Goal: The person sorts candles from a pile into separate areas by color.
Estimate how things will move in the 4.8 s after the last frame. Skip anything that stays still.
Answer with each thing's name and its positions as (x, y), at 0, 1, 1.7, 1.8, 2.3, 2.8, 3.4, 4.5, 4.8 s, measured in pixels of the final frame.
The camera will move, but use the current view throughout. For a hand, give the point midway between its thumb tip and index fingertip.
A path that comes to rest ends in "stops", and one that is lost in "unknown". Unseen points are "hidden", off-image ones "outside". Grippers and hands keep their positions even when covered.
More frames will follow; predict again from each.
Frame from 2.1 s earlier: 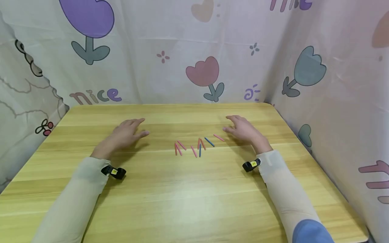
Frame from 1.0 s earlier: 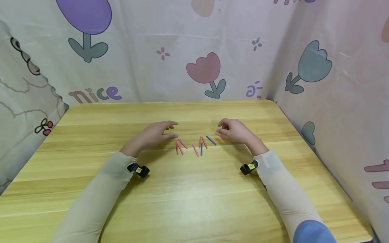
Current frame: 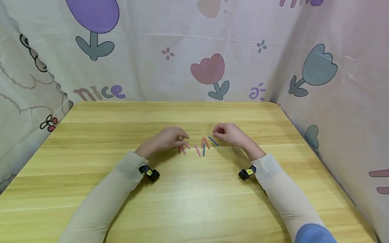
pink candle: (187, 145) (187, 146) (187, 143) (186, 140) (182, 138) (179, 138) (175, 133) (153, 133) (149, 131)
left hand: (183, 142) (184, 150) (184, 146) (184, 143) (178, 138) (174, 142) (174, 135) (151, 136) (148, 133)
right hand: (210, 135) (203, 143) stops

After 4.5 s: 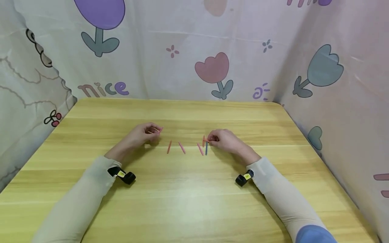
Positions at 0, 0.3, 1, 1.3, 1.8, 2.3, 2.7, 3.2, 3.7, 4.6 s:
pink candle: (157, 131) (153, 129) (138, 127) (134, 129) (134, 132) (137, 132) (143, 134) (146, 132) (151, 128) (150, 126)
left hand: (155, 133) (151, 131) (137, 129) (133, 131) (131, 135) (133, 135) (139, 136) (142, 134) (147, 130) (145, 127)

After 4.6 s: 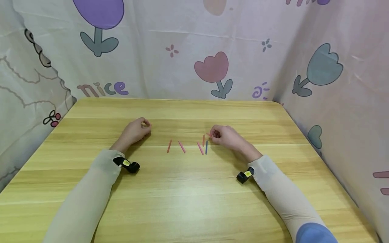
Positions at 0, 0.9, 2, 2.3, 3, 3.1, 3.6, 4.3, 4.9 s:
orange candle: (210, 137) (214, 128) (199, 122) (190, 125) (189, 129) stops
left hand: (145, 127) (145, 127) (144, 127) (144, 127) (144, 128) (144, 128) (144, 127) (150, 126) (162, 131)
right hand: (208, 138) (211, 129) (194, 122) (187, 125) (184, 128) (185, 128) (190, 125) (201, 125) (206, 126)

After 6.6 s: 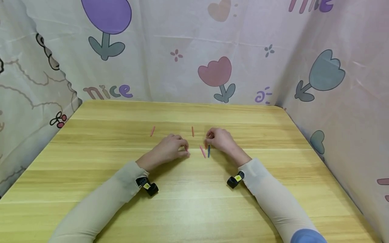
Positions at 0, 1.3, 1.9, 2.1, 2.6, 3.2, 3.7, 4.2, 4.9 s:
pink candle: (186, 150) (186, 151) (186, 152) (186, 153) (186, 154) (186, 154) (185, 155) (186, 152) (177, 138)
blue candle: (209, 151) (212, 152) (213, 152) (217, 153) stops
left hand: (184, 154) (180, 152) (180, 155) (180, 156) (179, 156) (179, 157) (179, 158) (182, 154) (173, 141)

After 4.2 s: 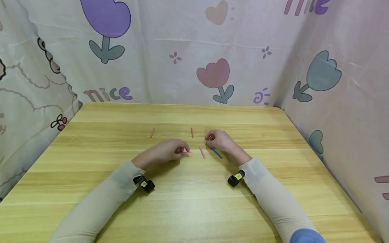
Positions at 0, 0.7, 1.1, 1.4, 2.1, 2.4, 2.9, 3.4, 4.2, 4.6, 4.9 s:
pink candle: (185, 153) (176, 139) (167, 132) (158, 127) (145, 125) (147, 127) (149, 129) (149, 129) (153, 130) stops
left hand: (182, 154) (172, 141) (164, 134) (155, 129) (142, 127) (143, 129) (143, 131) (144, 131) stops

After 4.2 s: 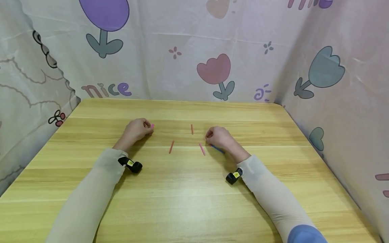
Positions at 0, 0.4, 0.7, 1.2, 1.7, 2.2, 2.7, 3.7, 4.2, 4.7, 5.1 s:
orange candle: (207, 140) (206, 140) (207, 140) (208, 139) (209, 139) (207, 138) (205, 133) (194, 130) stops
right hand: (202, 140) (203, 141) (203, 140) (203, 140) (203, 138) (200, 135) (199, 129) (189, 126) stops

